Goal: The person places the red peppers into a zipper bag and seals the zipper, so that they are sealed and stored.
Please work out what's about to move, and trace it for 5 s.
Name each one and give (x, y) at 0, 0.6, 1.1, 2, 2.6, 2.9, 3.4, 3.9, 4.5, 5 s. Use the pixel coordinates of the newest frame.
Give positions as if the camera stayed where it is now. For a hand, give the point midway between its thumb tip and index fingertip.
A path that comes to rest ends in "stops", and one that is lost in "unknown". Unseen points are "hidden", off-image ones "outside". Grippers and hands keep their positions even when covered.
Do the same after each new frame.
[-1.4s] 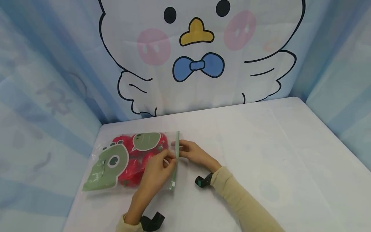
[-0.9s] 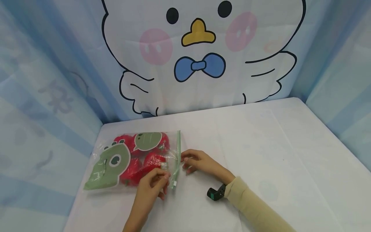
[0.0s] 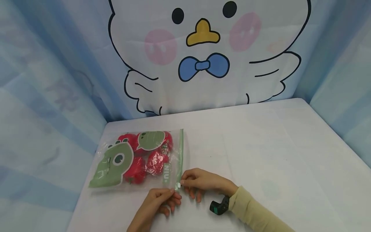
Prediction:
left hand: (180, 193) (183, 190) (178, 185) stops
right hand: (182, 184) (182, 184) (181, 182) (183, 185) (183, 182) (182, 178) (182, 172) (182, 166) (183, 160) (183, 156)

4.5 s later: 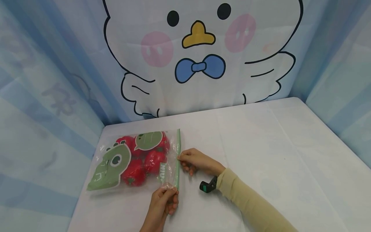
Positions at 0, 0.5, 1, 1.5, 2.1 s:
clear zipper bag of red peppers with green dinosaur print: (137, 160) (137, 160) (137, 160) (139, 160) (150, 159)
right hand: (181, 161) (181, 158) (181, 153) (183, 149) (194, 140)

